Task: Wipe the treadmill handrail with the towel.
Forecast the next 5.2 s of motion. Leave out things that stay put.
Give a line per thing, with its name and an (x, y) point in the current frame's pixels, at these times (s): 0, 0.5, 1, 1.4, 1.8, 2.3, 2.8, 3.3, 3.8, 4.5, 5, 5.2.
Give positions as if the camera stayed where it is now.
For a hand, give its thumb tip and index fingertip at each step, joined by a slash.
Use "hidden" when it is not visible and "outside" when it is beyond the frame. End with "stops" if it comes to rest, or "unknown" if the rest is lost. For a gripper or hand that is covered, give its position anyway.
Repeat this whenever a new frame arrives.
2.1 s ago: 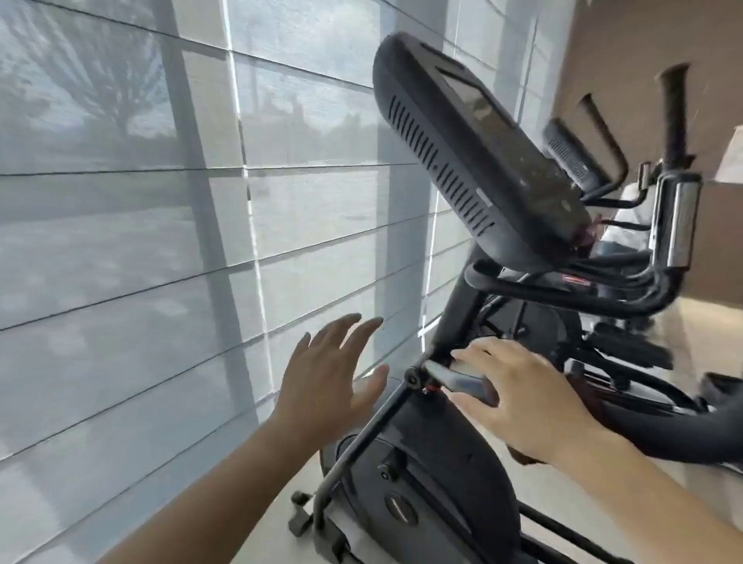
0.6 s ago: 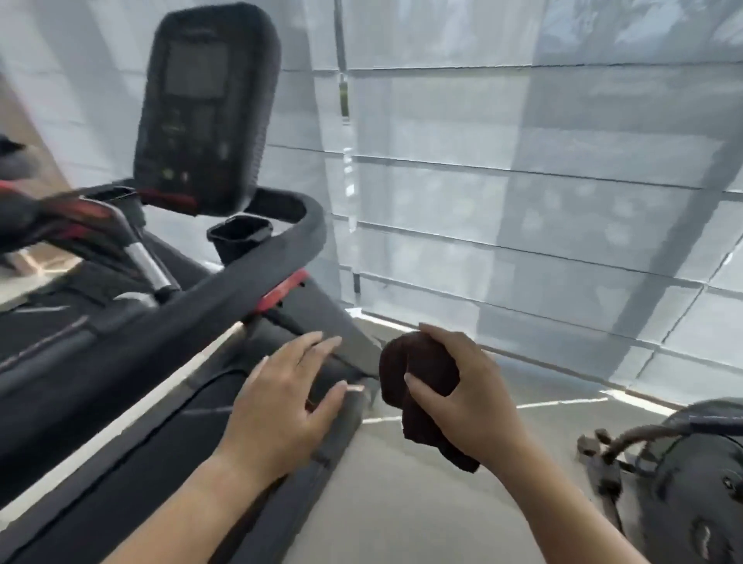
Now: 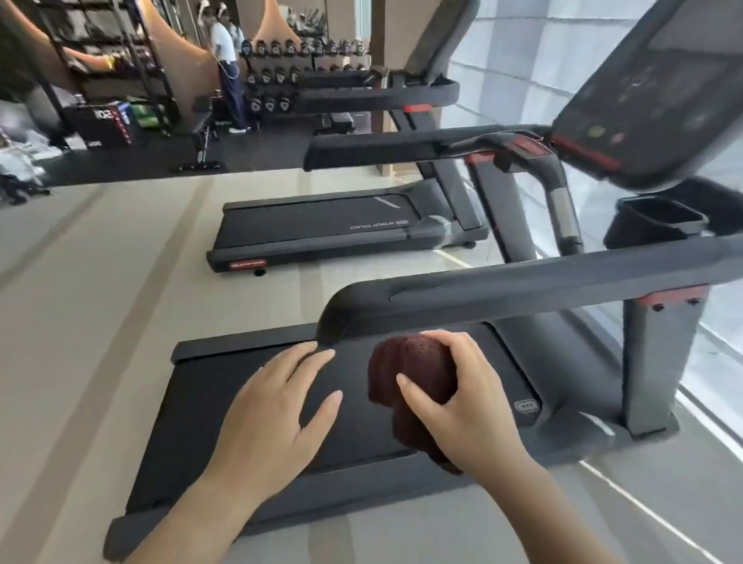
dark brown towel: (412, 390) (340, 304) (373, 284) (364, 293) (391, 263) (390, 279) (419, 285) (426, 275) (457, 273) (464, 271) (496, 268) (541, 266)
left hand: (337, 393)/(335, 349) (261, 322)/(287, 291) (322, 255)/(344, 238) (359, 253)/(382, 245) (376, 218)/(407, 220) (409, 204)/(431, 213) (469, 262)/(501, 271) (485, 261)/(509, 288) (502, 261)/(527, 285) (513, 258)/(536, 283) (553, 233)/(572, 252) (574, 224)/(591, 238)
right hand: (398, 383)/(413, 346) (324, 300)/(352, 269) (366, 256)/(385, 244) (361, 266)/(381, 258) (390, 242)/(415, 246) (384, 256)/(424, 266) (421, 260)/(459, 281) (430, 255)/(452, 280) (459, 258)/(478, 281) (459, 254)/(486, 277) (488, 252)/(517, 269) (530, 251)/(564, 263)

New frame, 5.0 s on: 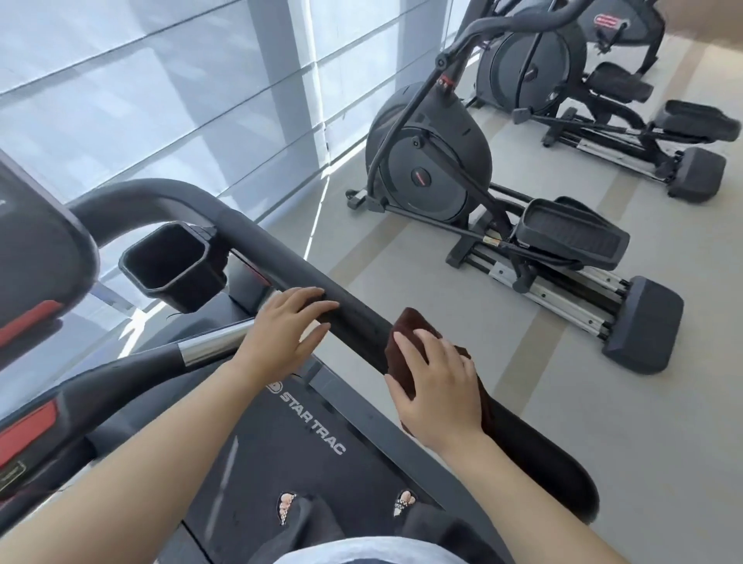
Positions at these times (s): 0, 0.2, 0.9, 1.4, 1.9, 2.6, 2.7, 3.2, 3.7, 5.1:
dark brown towel: (418, 355) (375, 323) (327, 306) (288, 272) (249, 248) (181, 240) (183, 241) (161, 270) (168, 288) (148, 238)
left hand: (327, 322)/(334, 303) (270, 315)/(276, 299) (269, 319)/(263, 316) (180, 315)/(189, 320) (121, 306)/(133, 309) (84, 310)/(98, 316) (83, 308)/(100, 316) (91, 310)/(105, 316) (92, 315)/(101, 323) (85, 310)/(97, 319)
right hand: (390, 377)/(401, 338) (341, 345)/(356, 306) (296, 310)/(319, 269) (266, 275)/(277, 246) (235, 247)/(234, 217) (160, 263)/(159, 235) (149, 253)/(156, 230) (134, 306)/(141, 284) (144, 302)/(154, 282) (117, 226)/(127, 216)

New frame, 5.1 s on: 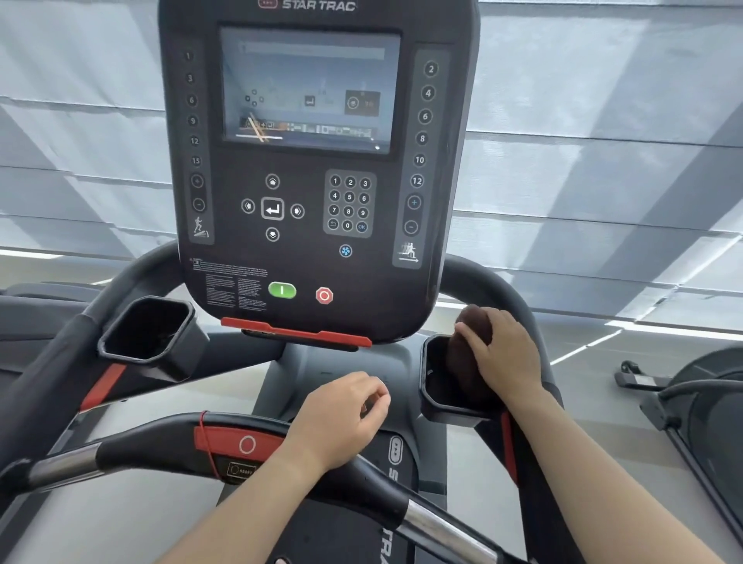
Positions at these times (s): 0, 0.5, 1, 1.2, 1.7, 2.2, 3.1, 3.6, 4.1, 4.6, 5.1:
dark brown towel: (469, 351) (417, 359) (421, 383) (452, 378) (471, 373) (467, 406) (487, 445) (375, 520) (376, 523) (406, 550) (404, 545)
left hand: (387, 397)/(385, 404) (380, 389)/(382, 397) (375, 389)/(377, 399) (377, 390)/(378, 400) (381, 391)/(380, 405) (384, 395)/(382, 406) (382, 399)/(381, 408) (328, 431)/(307, 451) (333, 423)/(312, 450) (359, 435)/(347, 448) (362, 447)/(335, 458)
right hand: (460, 325)/(471, 317) (382, 402)/(400, 370) (404, 422)/(413, 392) (440, 362)/(450, 338) (462, 361)/(468, 338) (449, 396)/(458, 378) (483, 414)/(488, 383) (348, 480)/(364, 447) (367, 492)/(393, 457) (404, 504)/(412, 480) (395, 506)/(405, 475)

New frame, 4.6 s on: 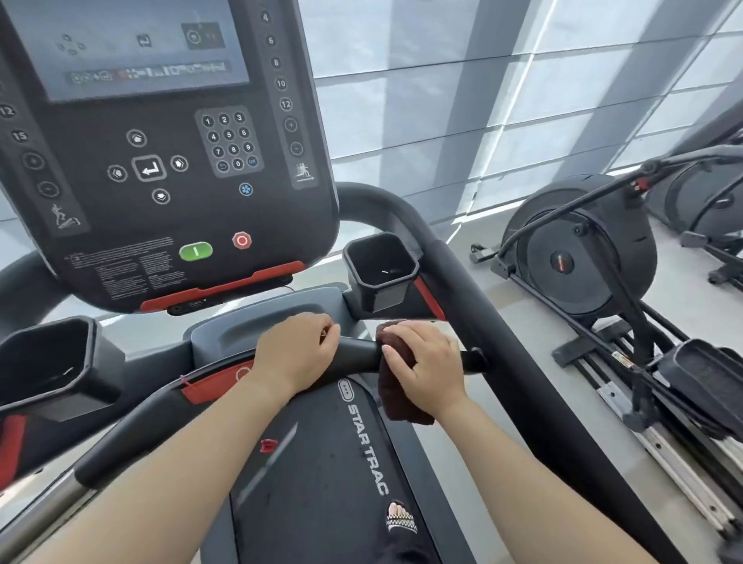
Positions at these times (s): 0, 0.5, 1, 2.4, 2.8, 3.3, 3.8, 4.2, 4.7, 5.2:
dark brown towel: (402, 374) (399, 372) (422, 374) (297, 396) (249, 399) (141, 456) (74, 507) (64, 514) (47, 525) (59, 512)
left hand: (334, 320)/(327, 339) (340, 327)/(322, 350) (340, 329)/(326, 349) (137, 413)/(129, 442) (109, 443)/(110, 437) outside outside outside outside outside
right hand: (388, 345)/(384, 334) (382, 350)/(378, 333) (401, 389)/(398, 333) (261, 365)/(269, 337) (198, 404)/(203, 367) (49, 472)/(74, 448) outside outside/(3, 531) outside outside/(19, 498)

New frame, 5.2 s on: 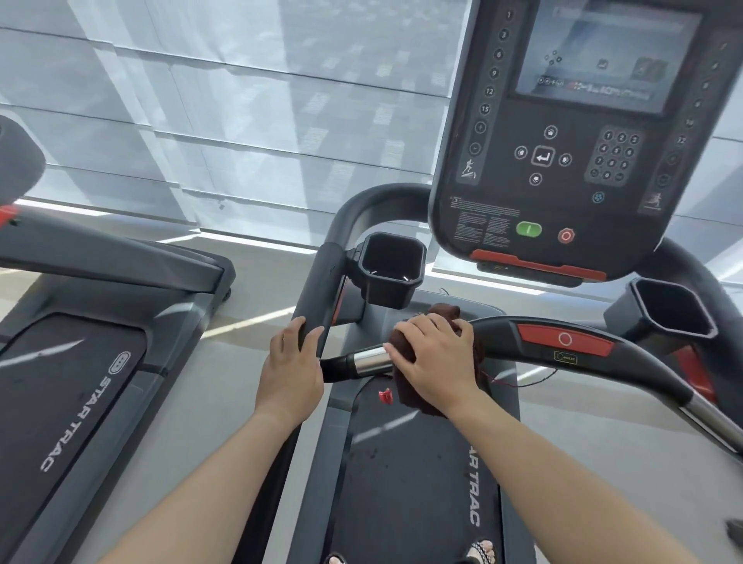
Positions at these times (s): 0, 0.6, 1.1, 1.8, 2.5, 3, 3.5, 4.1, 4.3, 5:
dark brown towel: (425, 358) (478, 252) (414, 216) (410, 258) (403, 208) (375, 224) (375, 223) (378, 257) (383, 258) (353, 227)
left hand: (314, 359)/(314, 325) (339, 312)/(328, 280) (341, 269)/(327, 243) (342, 271)/(327, 244) (342, 270)/(329, 243) (343, 269)/(329, 242) (343, 268)/(330, 242) (339, 264)/(330, 241) (338, 265)/(329, 241) (327, 296)/(310, 273)
right hand: (390, 342)/(398, 335) (483, 209)/(479, 201) (414, 187)/(410, 180) (409, 294)/(399, 264) (393, 211)/(396, 185) (358, 223)/(361, 212) (360, 235)/(358, 222) (368, 266)/(362, 251) (385, 286)/(375, 272) (338, 229)/(332, 207)

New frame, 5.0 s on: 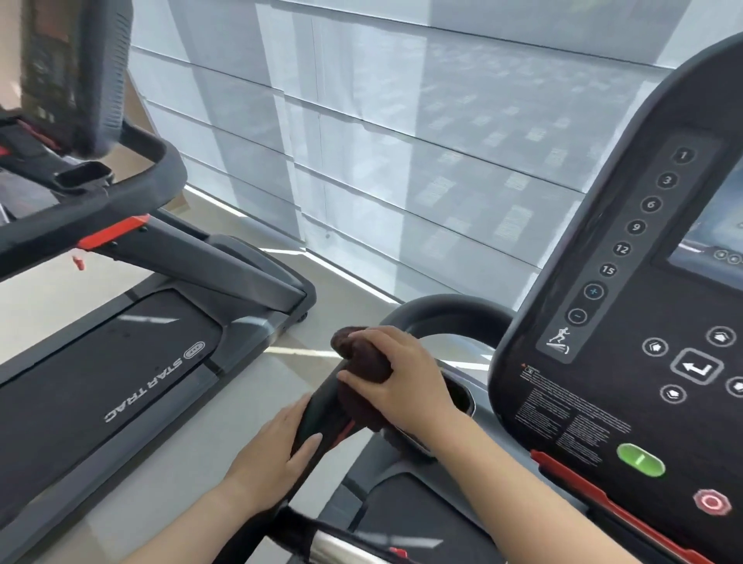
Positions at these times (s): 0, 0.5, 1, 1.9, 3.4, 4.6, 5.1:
dark brown towel: (362, 374) (352, 370) (343, 378) (283, 447) (211, 534) outside outside
left hand: (318, 430)/(315, 390) (308, 434)/(309, 407) (310, 432)/(308, 409) (240, 523)/(239, 497) outside outside outside
right hand: (341, 373)/(348, 338) (314, 374)/(328, 343) (308, 372)/(327, 349) (246, 439)/(266, 414) (181, 535)/(200, 488) outside outside

